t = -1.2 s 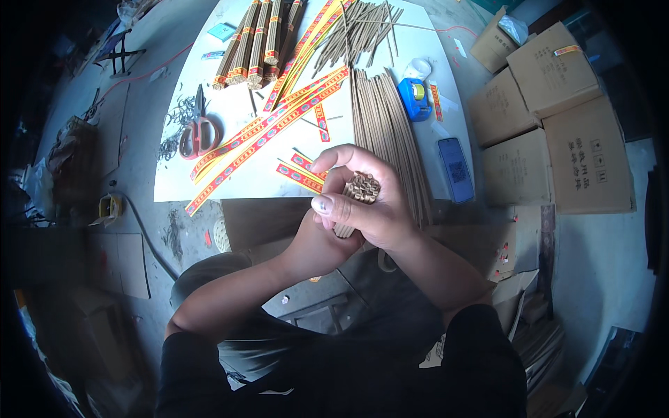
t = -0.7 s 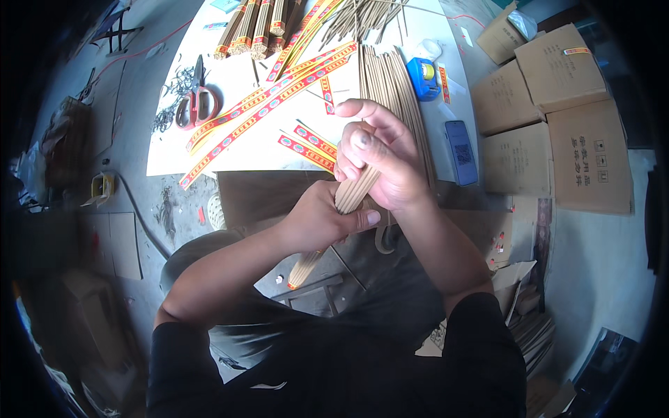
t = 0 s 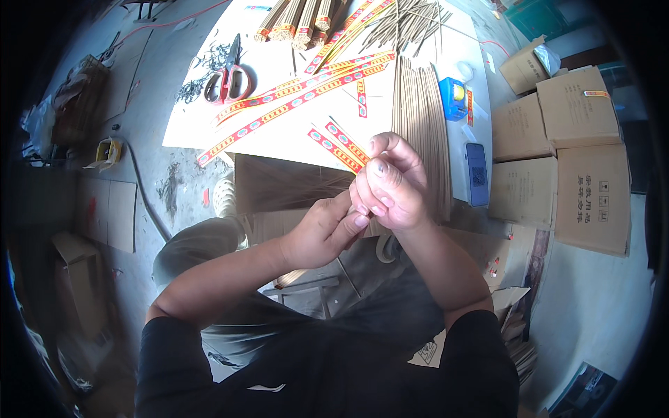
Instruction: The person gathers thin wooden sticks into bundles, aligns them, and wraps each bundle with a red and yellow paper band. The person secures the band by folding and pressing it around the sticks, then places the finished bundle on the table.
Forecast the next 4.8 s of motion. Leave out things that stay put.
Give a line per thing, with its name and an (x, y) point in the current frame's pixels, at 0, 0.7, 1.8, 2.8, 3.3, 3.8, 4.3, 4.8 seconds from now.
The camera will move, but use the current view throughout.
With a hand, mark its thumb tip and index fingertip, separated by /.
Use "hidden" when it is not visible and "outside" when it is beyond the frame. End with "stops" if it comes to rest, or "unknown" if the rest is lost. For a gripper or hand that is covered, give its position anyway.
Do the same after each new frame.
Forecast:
bundle of thin wooden sticks: (332, 232) (242, 150) (308, 141) (319, 151) (318, 149) (296, 156) (293, 181) (291, 192)
short red and yellow paper band: (336, 149) (325, 147) (397, 127) (410, 144) (406, 148) (403, 157) (410, 173) (405, 173)
left hand: (365, 215)/(371, 213) (218, 76)/(250, 86) (351, 123)/(352, 111) (357, 149)/(370, 109) (359, 140)/(362, 111) (361, 141)/(364, 120) (374, 174)/(383, 152) (381, 172)/(387, 161)
right hand: (379, 164)/(367, 149) (349, 170)/(347, 160) (398, 129)/(393, 122) (409, 148)/(405, 147) (415, 156)/(408, 149) (412, 167)/(404, 159) (409, 163)/(413, 154) (409, 161)/(407, 159)

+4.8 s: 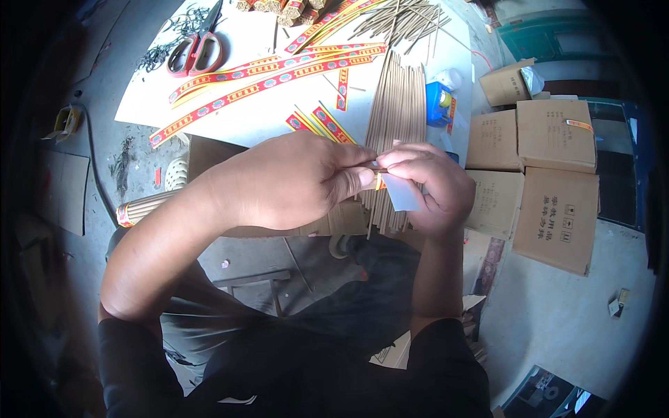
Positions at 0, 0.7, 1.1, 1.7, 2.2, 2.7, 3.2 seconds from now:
bundle of thin wooden sticks: (253, 190) (260, 175) (261, 180) (254, 188) (252, 185) (260, 176) (283, 174)
short red and yellow paper band: (393, 186) (391, 186) (391, 193) (388, 189) (380, 166) (368, 167) (374, 181)
left hand: (362, 179)/(368, 165) (352, 152)/(358, 141) (356, 155)/(359, 146) (359, 182)/(363, 166) (352, 185)/(356, 164) (340, 189)/(351, 166) (338, 206)/(359, 172)
right hand: (393, 169)/(393, 167) (395, 181)/(398, 178) (397, 184)/(398, 184) (386, 176)/(391, 175) (380, 171)/(406, 155) (367, 171)/(388, 153) (373, 179)/(385, 164)

